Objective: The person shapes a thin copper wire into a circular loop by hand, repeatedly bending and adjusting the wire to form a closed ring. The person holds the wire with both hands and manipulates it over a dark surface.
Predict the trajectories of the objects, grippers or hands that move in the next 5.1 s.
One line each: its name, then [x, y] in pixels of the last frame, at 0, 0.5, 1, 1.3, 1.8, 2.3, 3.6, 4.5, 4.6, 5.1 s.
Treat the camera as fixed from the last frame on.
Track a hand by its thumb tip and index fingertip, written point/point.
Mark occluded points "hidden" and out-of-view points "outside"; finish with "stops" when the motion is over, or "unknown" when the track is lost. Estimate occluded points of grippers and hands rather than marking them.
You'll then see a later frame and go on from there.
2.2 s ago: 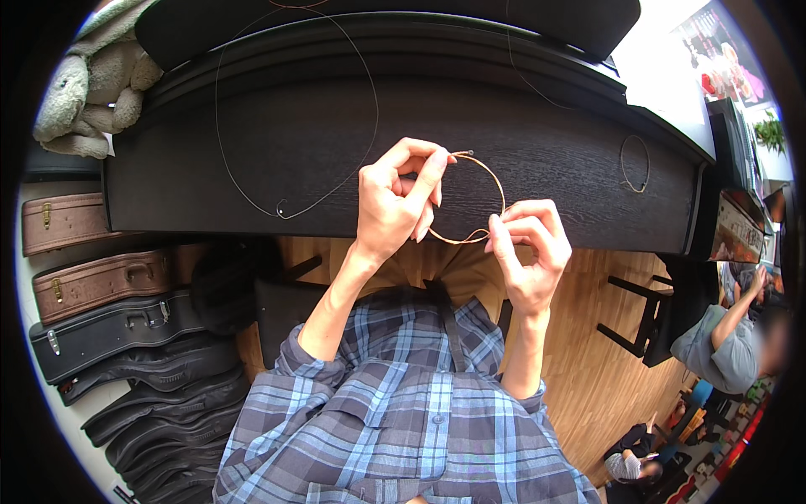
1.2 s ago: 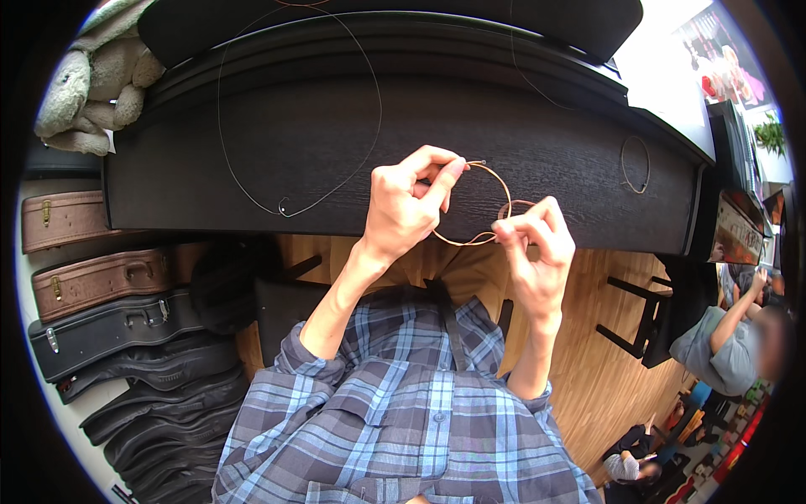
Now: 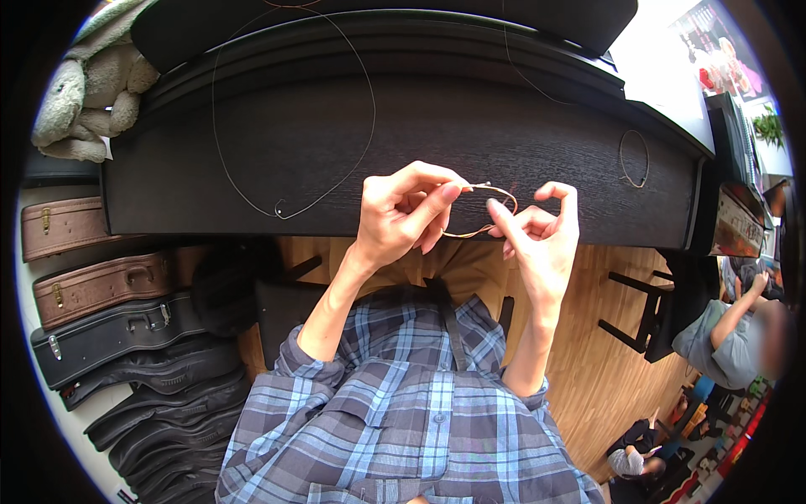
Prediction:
coiled copper wire: [476, 210] [477, 207] [479, 196] [474, 190] [476, 185] [490, 185] [485, 163] [483, 161] [484, 161] [475, 162]
left hand: [453, 186]/[460, 186] [443, 170]/[453, 173] [439, 159]/[451, 166] [427, 149]/[442, 158] [431, 146]/[443, 155] [454, 148]/[460, 156] [488, 207]/[490, 193] [482, 212]/[494, 194] [482, 210]/[495, 192] [474, 213]/[495, 195]
right hand: [498, 203]/[526, 189] [520, 228]/[515, 231] [531, 216]/[532, 221] [540, 228]/[540, 230] [564, 216]/[561, 222] [536, 175]/[531, 182] [536, 165]/[530, 165] [507, 199]/[526, 185] [505, 201]/[520, 193] [520, 206]/[515, 193]

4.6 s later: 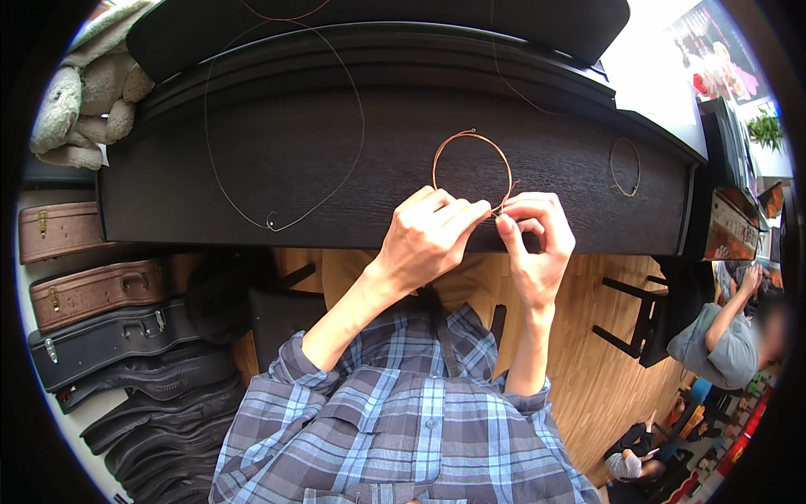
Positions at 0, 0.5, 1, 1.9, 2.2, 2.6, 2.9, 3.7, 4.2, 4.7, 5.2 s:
coiled copper wire: [472, 173] [465, 173] [467, 172] [467, 177] [468, 184] [474, 190] [471, 185] [466, 182] stops
left hand: [471, 221]/[483, 203] [463, 223]/[484, 206] [472, 221]/[483, 205] [476, 218]/[481, 205] [480, 224]/[477, 215] [471, 225]/[474, 222] [473, 225]/[476, 216] stops
right hand: [493, 212]/[508, 203] [508, 216]/[503, 203] [523, 212]/[524, 211] [506, 226]/[517, 223] [497, 186]/[508, 178] [493, 202]/[508, 187] [497, 239]/[546, 189] [513, 231]/[522, 230] [530, 231]/[530, 225] [530, 239]/[531, 233] [535, 241]/[535, 241]

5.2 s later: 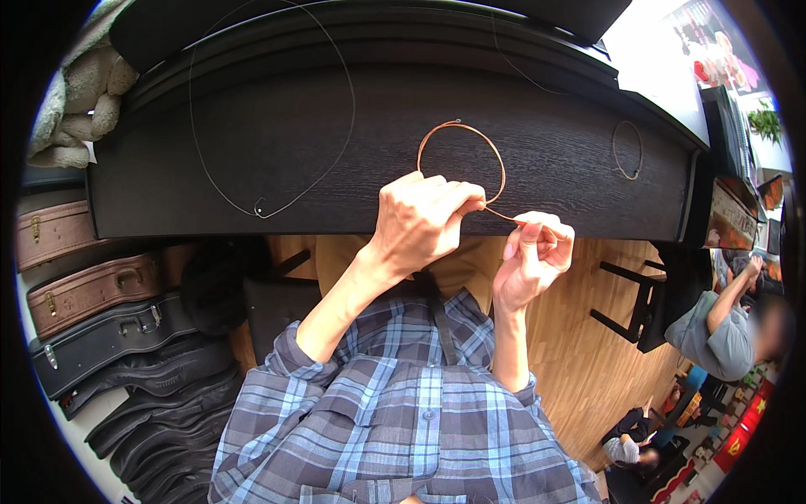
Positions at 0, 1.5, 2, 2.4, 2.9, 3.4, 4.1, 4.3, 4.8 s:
coiled copper wire: [461, 164] [430, 168] [412, 149] [413, 134] [426, 144] [440, 150] [422, 142] [394, 134] [409, 145]
left hand: [474, 200]/[477, 200] [437, 205]/[439, 207] [423, 185]/[424, 184] [427, 168]/[427, 170] [432, 181]/[439, 179] [433, 190]/[445, 179] [434, 181]/[439, 174] [427, 161]/[431, 158] [433, 182]/[439, 178]
right hand: [536, 225]/[536, 224] [503, 208]/[512, 215] [491, 178]/[503, 202] [496, 167]/[505, 177] [453, 133]/[467, 129] [462, 136]/[482, 137] [514, 150]/[543, 127] [557, 142]/[589, 155] [504, 143]/[479, 131]

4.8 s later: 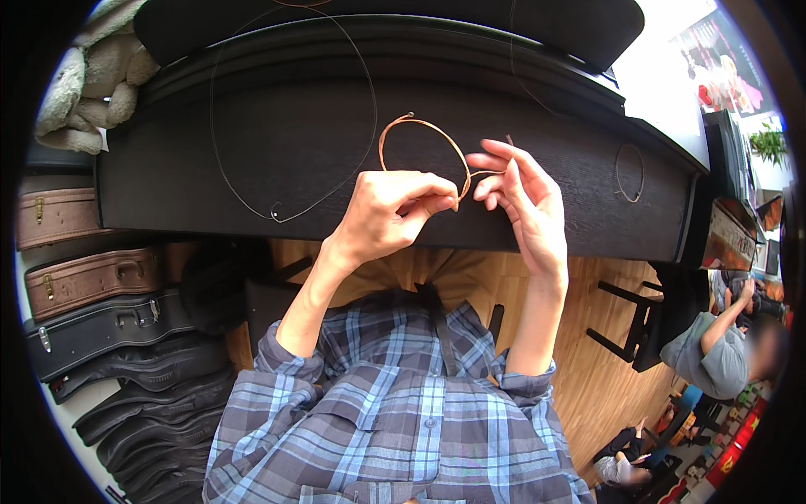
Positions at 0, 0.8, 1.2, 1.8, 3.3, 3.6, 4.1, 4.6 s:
coiled copper wire: [424, 160] [426, 162] [428, 161] [439, 159] [437, 200] [436, 186] [445, 185] [450, 191]
left hand: [445, 197]/[451, 193] [453, 195]/[453, 191] [451, 194]/[455, 189] [454, 197]/[463, 190] [455, 250]/[470, 214] [471, 228]/[461, 211] [447, 231]/[462, 216] [463, 237]/[463, 226]
right hand: [515, 163]/[491, 150] [450, 168]/[451, 151] [489, 146]/[489, 135] [529, 150]/[522, 152] [492, 179]/[498, 173] [495, 170]/[501, 165] [479, 172]/[485, 169] [563, 168]/[564, 161]

